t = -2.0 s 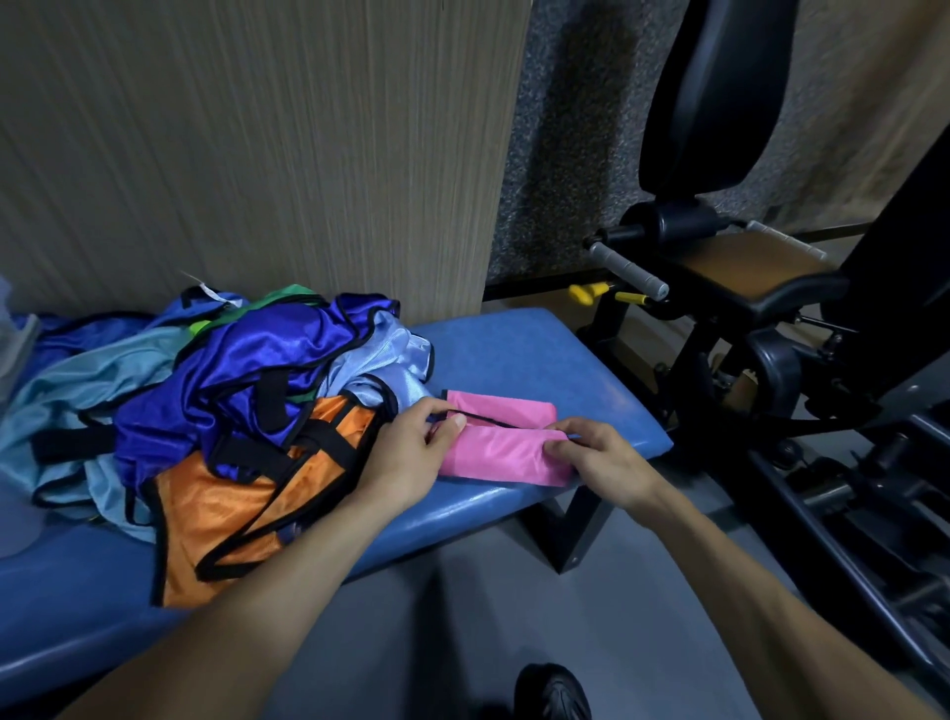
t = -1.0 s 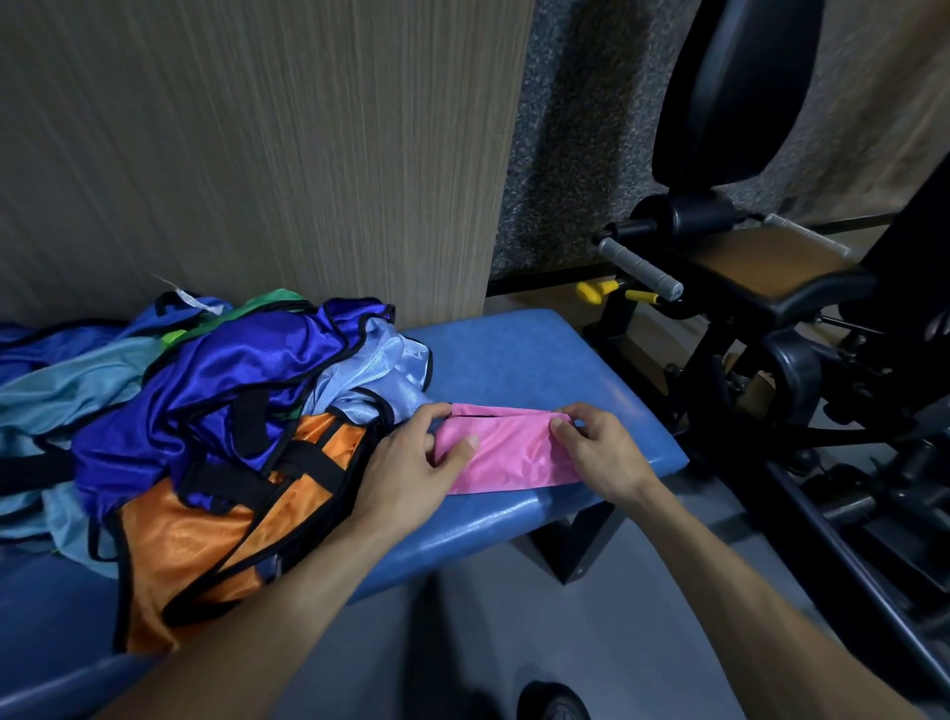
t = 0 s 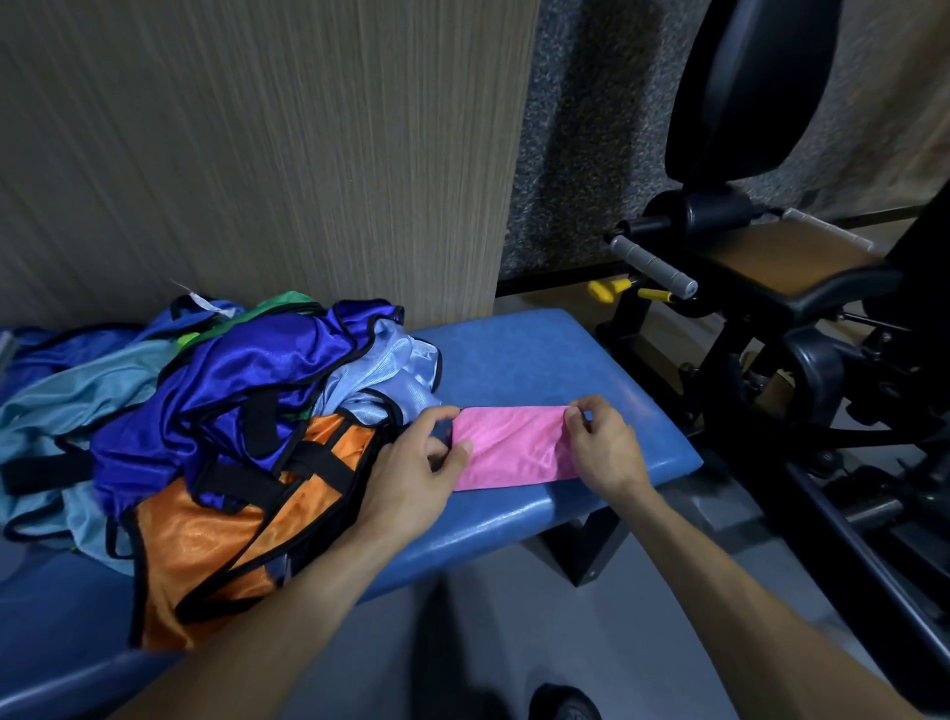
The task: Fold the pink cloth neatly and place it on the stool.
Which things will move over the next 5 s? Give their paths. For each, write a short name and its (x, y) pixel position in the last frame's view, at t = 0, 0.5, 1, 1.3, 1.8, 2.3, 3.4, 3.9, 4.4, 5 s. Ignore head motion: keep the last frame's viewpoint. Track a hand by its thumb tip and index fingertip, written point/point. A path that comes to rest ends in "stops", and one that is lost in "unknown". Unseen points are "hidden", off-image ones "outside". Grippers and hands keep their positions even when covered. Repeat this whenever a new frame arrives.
left hand: (465, 438)/(459, 413) (498, 413)/(486, 415) (500, 407)/(484, 407) (494, 407)/(489, 408) (487, 408)/(483, 407) (486, 411)/(479, 409) (471, 399)/(468, 408) stops
right hand: (573, 405)/(568, 413) (565, 411)/(563, 414) (537, 422)/(536, 414) (536, 421)/(541, 414) (529, 413)/(519, 406) (492, 415)/(495, 409) (523, 390)/(540, 393) (532, 389)/(549, 399) (529, 375)/(542, 385) (536, 392)/(550, 384)

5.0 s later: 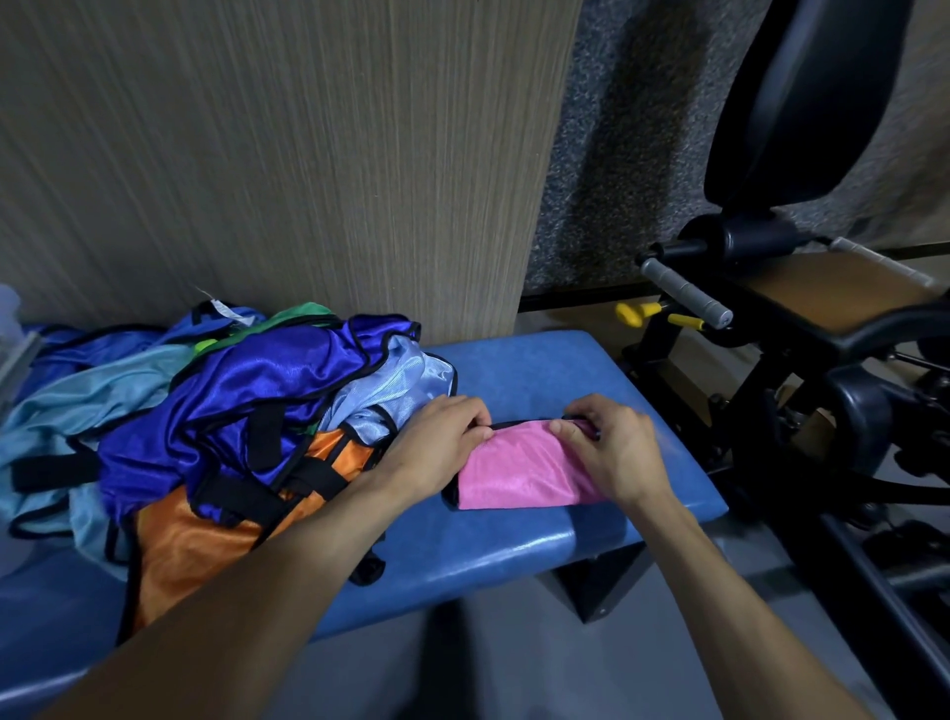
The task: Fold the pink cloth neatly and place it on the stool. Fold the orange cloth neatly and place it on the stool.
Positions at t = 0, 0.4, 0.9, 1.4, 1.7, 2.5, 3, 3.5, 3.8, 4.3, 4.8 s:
pink cloth: (522, 466) (523, 468) (520, 463) (520, 465) (517, 472) (490, 372) (489, 349) (478, 353) (480, 350) stops
right hand: (551, 422)/(567, 414) (557, 430)/(567, 420) (569, 413)/(574, 437) (570, 416)/(585, 430) (573, 414)/(586, 429) (532, 333)/(534, 340) (518, 313)/(526, 313) (496, 337)/(496, 333) (476, 370)/(482, 338) (410, 354)/(411, 327) (276, 429)/(307, 353)

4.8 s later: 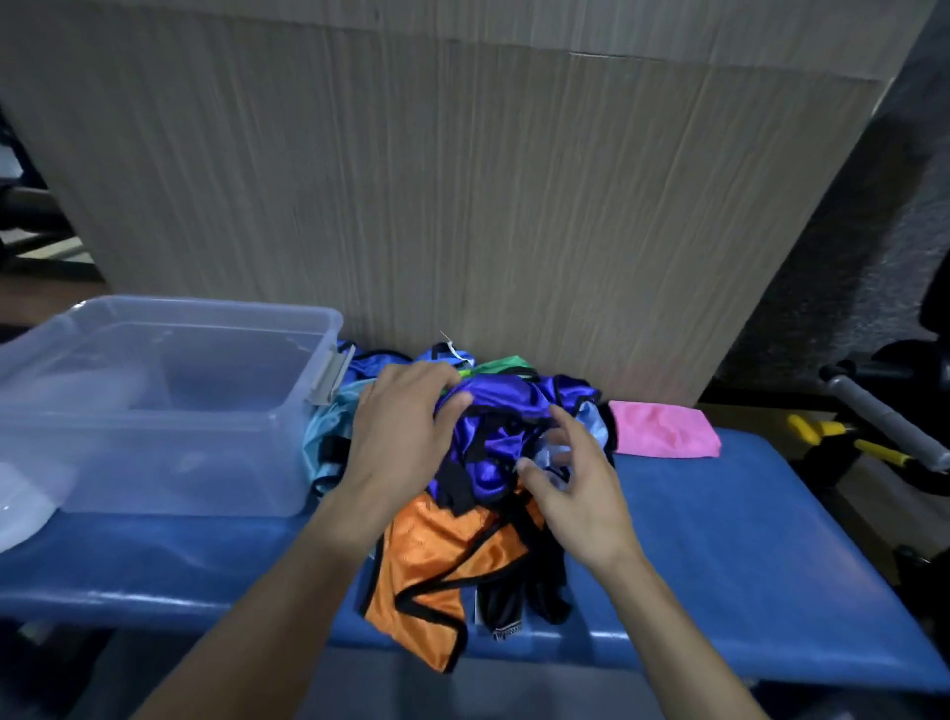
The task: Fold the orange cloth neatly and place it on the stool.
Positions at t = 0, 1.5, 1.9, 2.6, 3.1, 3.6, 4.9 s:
orange cloth with black trim: (438, 564) (438, 564) (455, 566) (417, 421) (394, 366) (408, 418) (495, 420)
purple-blue satin cloth with black trim: (497, 423) (560, 329) (547, 456) (461, 357) (489, 397) (470, 569) (470, 569)
left hand: (470, 393)/(459, 395) (454, 390)/(444, 358) (444, 538)/(413, 513) (373, 390)/(362, 394) (285, 316)/(300, 336) (287, 291)/(329, 295) (557, 547)/(506, 497)
right hand: (517, 462)/(547, 406) (690, 94)/(672, 75) (559, 324)/(580, 316) (473, 305)/(480, 281) (520, 426)/(519, 414) (478, 423)/(494, 349) (548, 463)/(533, 465)

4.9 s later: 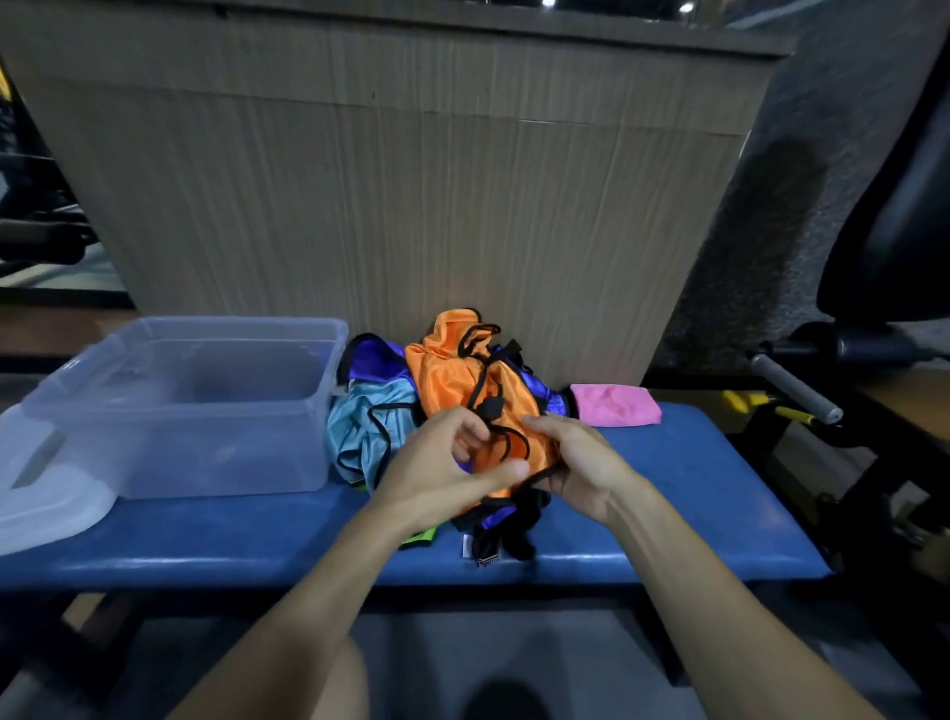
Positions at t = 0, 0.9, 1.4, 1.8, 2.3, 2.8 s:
orange cloth with black trim: (478, 401) (499, 440) (504, 434) (504, 433) (500, 419) (498, 407)
left hand: (526, 465)/(491, 441) (503, 380)/(515, 373) (515, 372)/(517, 350) (521, 362)/(513, 351) (521, 343)/(511, 334) (516, 308)/(505, 302)
right hand: (520, 421)/(509, 425) (512, 386)/(513, 349) (540, 354)/(513, 380) (538, 357)/(522, 386) (535, 359)/(521, 358) (520, 386)/(535, 391)

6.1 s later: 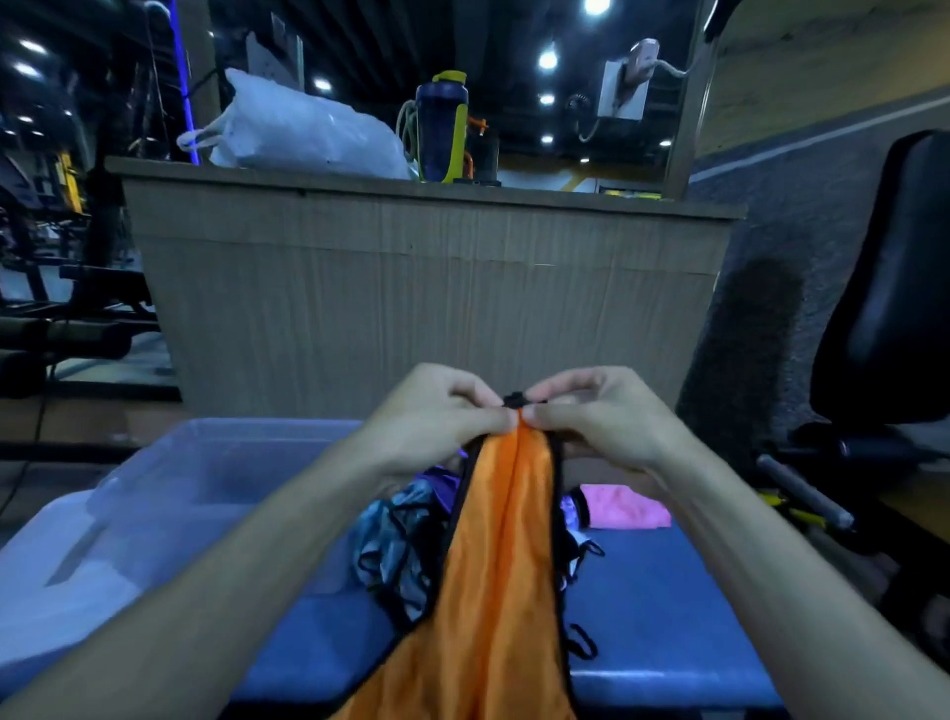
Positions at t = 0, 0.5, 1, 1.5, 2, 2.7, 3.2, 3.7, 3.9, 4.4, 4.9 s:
orange cloth with black trim: (497, 586) (498, 593) (514, 603) (555, 577) (599, 607) (571, 582) (495, 603) (586, 612) (576, 617) (645, 676) (800, 503)
left hand: (514, 418)/(502, 423) (515, 406)/(504, 418) (517, 369)/(528, 422) (471, 431)/(481, 419) (538, 475)/(528, 429) (519, 412)/(506, 424) (555, 377)/(526, 375) (526, 414)/(508, 407) (560, 407)/(540, 401) (762, 497)/(743, 498) (680, 379)/(675, 367)
right hand: (529, 422)/(533, 409) (519, 427)/(524, 408) (507, 427)/(524, 388) (605, 414)/(548, 369) (621, 406)/(562, 378) (659, 408)/(632, 387) (635, 453)/(616, 438) (660, 432)/(638, 414) (674, 453)/(660, 444) (772, 530)/(779, 537) (712, 335)/(708, 332)

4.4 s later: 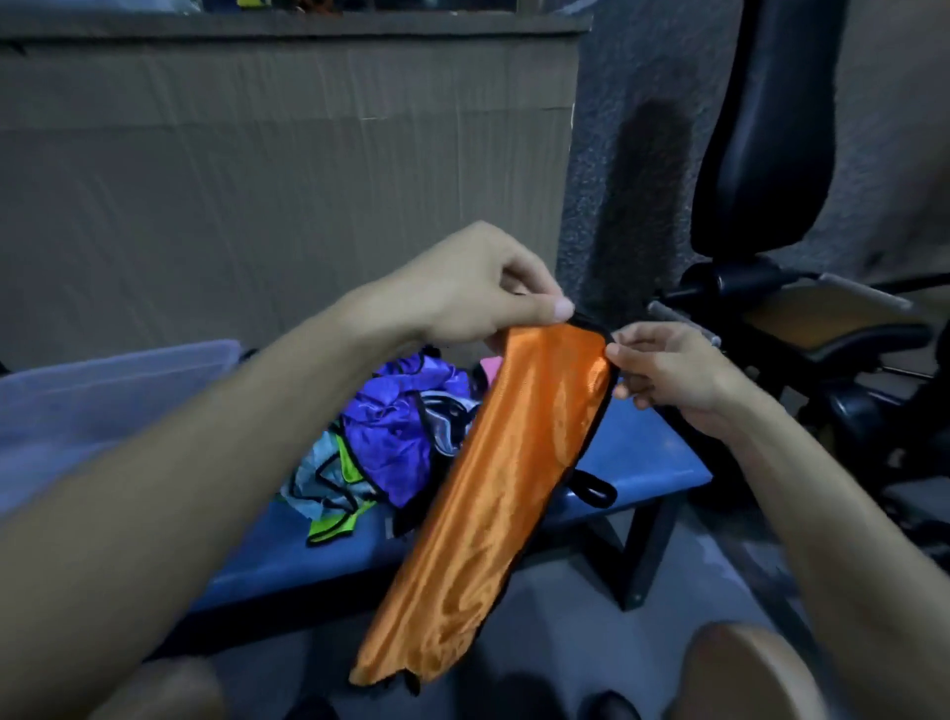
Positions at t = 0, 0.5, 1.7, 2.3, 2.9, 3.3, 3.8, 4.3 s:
orange cloth with black trim: (490, 497) (633, 320) (467, 420) (463, 430) (468, 433) (467, 432) (473, 430) (480, 432)
left hand: (564, 310)/(554, 317) (506, 214)/(504, 204) (491, 419)/(502, 409) (535, 447)/(536, 441) (538, 444)/(539, 437) (539, 443)/(541, 435) (646, 474)/(654, 453) (651, 463)/(646, 453)
right hand: (608, 350)/(613, 354) (554, 169)/(551, 166) (615, 385)/(624, 378) (657, 404)/(662, 417) (672, 395)/(677, 395) (655, 407)/(666, 427) (670, 386)/(678, 400) (679, 368)/(681, 379)

